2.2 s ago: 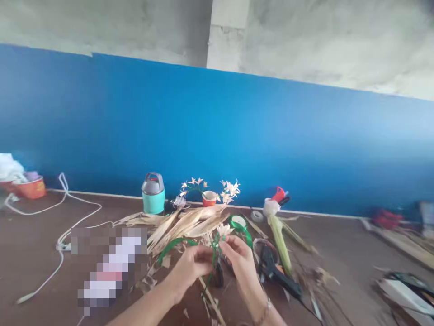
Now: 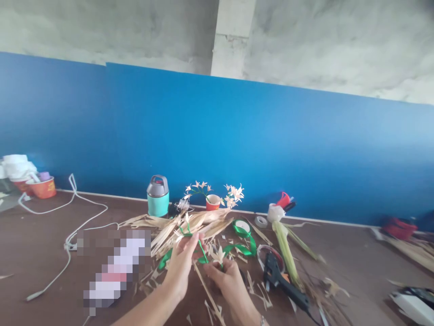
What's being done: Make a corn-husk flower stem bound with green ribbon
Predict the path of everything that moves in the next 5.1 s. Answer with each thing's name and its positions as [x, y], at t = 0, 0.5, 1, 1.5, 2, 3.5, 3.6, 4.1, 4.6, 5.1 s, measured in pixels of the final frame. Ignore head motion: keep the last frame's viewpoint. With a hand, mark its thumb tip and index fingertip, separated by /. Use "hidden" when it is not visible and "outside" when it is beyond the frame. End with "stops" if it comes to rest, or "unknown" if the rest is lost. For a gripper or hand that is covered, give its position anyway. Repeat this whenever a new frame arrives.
green-wrapped corn-husk flower stem: [198, 241] [200, 238] [194, 235] [198, 234] [199, 233] [201, 235] [200, 232] [201, 232] [199, 232] [194, 233]
left hand: [200, 233]/[203, 240] [206, 240]/[209, 240] [197, 232]/[200, 233] [206, 238]/[206, 245] [209, 242]/[210, 251] [212, 249]/[212, 246] [213, 249]/[215, 250] [216, 252]/[217, 262] [212, 247]/[210, 260] [213, 249]/[214, 262]
right hand: [202, 263]/[208, 274] [210, 259]/[207, 273] [210, 258]/[210, 273] [206, 263]/[213, 273] [209, 266]/[213, 274] [208, 263]/[213, 268] [207, 262]/[212, 267] [210, 261]/[215, 269] stops

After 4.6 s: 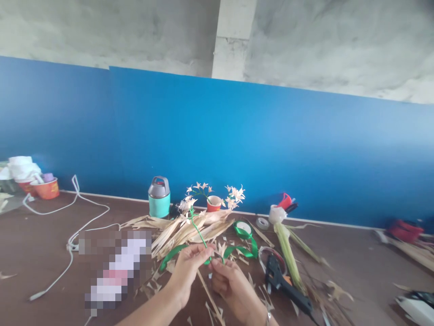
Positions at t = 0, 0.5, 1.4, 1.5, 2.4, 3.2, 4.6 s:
green-wrapped corn-husk flower stem: [199, 234] [195, 235] [195, 233] [195, 234] [204, 226] [217, 231] [220, 231]
single corn-husk flower: [221, 251] [222, 252] [225, 248] [220, 255] [228, 241] [241, 217] hidden
left hand: [213, 248]/[211, 261] [214, 251]/[215, 263] [213, 251]/[213, 261] [212, 252]/[214, 262] [209, 248]/[211, 261] [211, 258]/[211, 272] [216, 261]/[214, 273]
right hand: [213, 261]/[214, 270] [212, 260]/[217, 270] [210, 261]/[217, 269] [210, 265]/[214, 269] [227, 250]/[225, 251] [231, 222]/[233, 227] [225, 222]/[227, 228]

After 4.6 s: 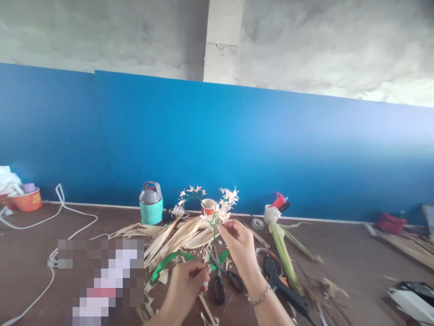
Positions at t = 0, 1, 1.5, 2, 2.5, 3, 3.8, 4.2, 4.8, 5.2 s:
green-wrapped corn-husk flower stem: [214, 235] [215, 243] [206, 242] [207, 247] [206, 247] [206, 247] [205, 248] [202, 229] [200, 224] [205, 229]
single corn-husk flower: hidden [235, 232] [225, 236] [218, 230] hidden hidden hidden hidden hidden hidden
left hand: [211, 267]/[210, 279] [209, 266]/[210, 268] [207, 252]/[204, 265] [207, 250]/[207, 259] [204, 254]/[206, 267] [202, 254]/[204, 266] [203, 259]/[205, 262] [193, 239]/[193, 246] [191, 237]/[186, 251] [193, 240]/[189, 247]
right hand: [218, 226]/[221, 231] [215, 237]/[221, 245] [206, 245]/[212, 255] [211, 235]/[213, 237] [207, 236]/[211, 240] [209, 235]/[212, 241] [208, 242]/[212, 248] [211, 236]/[213, 248] [221, 242]/[225, 254] [219, 239]/[222, 250]

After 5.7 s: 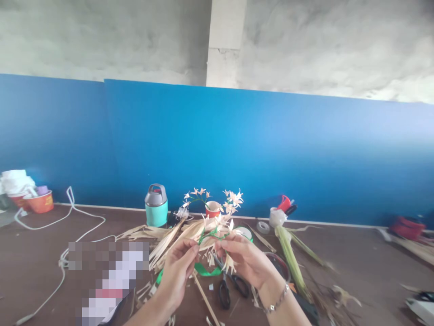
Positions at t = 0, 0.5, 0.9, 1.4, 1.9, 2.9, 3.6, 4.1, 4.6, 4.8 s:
left hand: [199, 244]/[196, 252] [201, 245]/[197, 253] [202, 247]/[198, 256] [204, 248]/[199, 256] [205, 249]/[201, 256] [207, 249]/[207, 255] [206, 248]/[199, 269] [207, 251]/[198, 273] [207, 249]/[199, 270] [206, 248]/[199, 269]
right hand: [221, 245]/[221, 248] [220, 251]/[218, 239] [222, 254]/[218, 240] [221, 252]/[216, 244] [218, 237]/[217, 239] [215, 241]/[214, 241] [216, 241]/[220, 245] [215, 242]/[215, 239] [216, 244]/[218, 244] [215, 241]/[219, 244]

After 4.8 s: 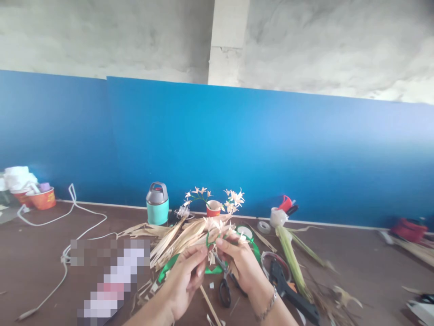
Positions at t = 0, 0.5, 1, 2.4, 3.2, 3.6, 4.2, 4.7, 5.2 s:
green-wrapped corn-husk flower stem: [211, 238] [209, 234] [199, 223] [206, 238] [204, 249] stops
single corn-husk flower: hidden hidden hidden hidden [219, 233] [219, 232] [213, 238] [211, 239] [214, 237]
left hand: [208, 247]/[200, 268] [204, 246]/[205, 244] [199, 240]/[200, 235] [206, 245]/[205, 254] [208, 248]/[210, 256] [208, 246]/[210, 254] [207, 247]/[209, 253] [212, 250]/[210, 259] [214, 257]/[212, 260]
right hand: [216, 240]/[220, 243] [217, 237]/[215, 237] [222, 236]/[225, 240] [211, 235]/[211, 236] [210, 244]/[211, 249] [210, 243]/[210, 248] [213, 244]/[208, 250] [211, 249]/[213, 257] [210, 247]/[213, 254]

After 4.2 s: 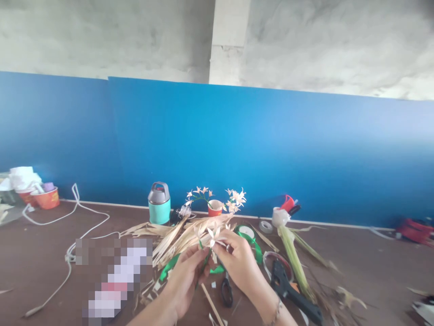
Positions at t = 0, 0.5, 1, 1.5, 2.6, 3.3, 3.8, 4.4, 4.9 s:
green-wrapped corn-husk flower stem: [205, 247] [204, 247] [205, 248] [204, 247] [202, 247] [203, 247] [200, 245] [200, 243] [190, 231]
single corn-husk flower: [214, 237] [212, 239] [215, 236] [214, 236] [211, 235] [212, 234] [206, 237] [205, 235] hidden
left hand: [209, 247]/[210, 253] [214, 250]/[212, 259] [216, 256]/[214, 260] [213, 256]/[210, 261] [209, 251]/[210, 257] [210, 253]/[210, 257] [214, 249]/[215, 252] [212, 246]/[213, 252] [193, 229]/[196, 230]
right hand: [215, 244]/[210, 249] [213, 248]/[215, 257] [212, 246]/[214, 253] [212, 247]/[216, 258] [207, 246]/[207, 255] [208, 245]/[209, 255] [204, 244]/[205, 246] [205, 240]/[208, 248] [191, 264]/[193, 275]

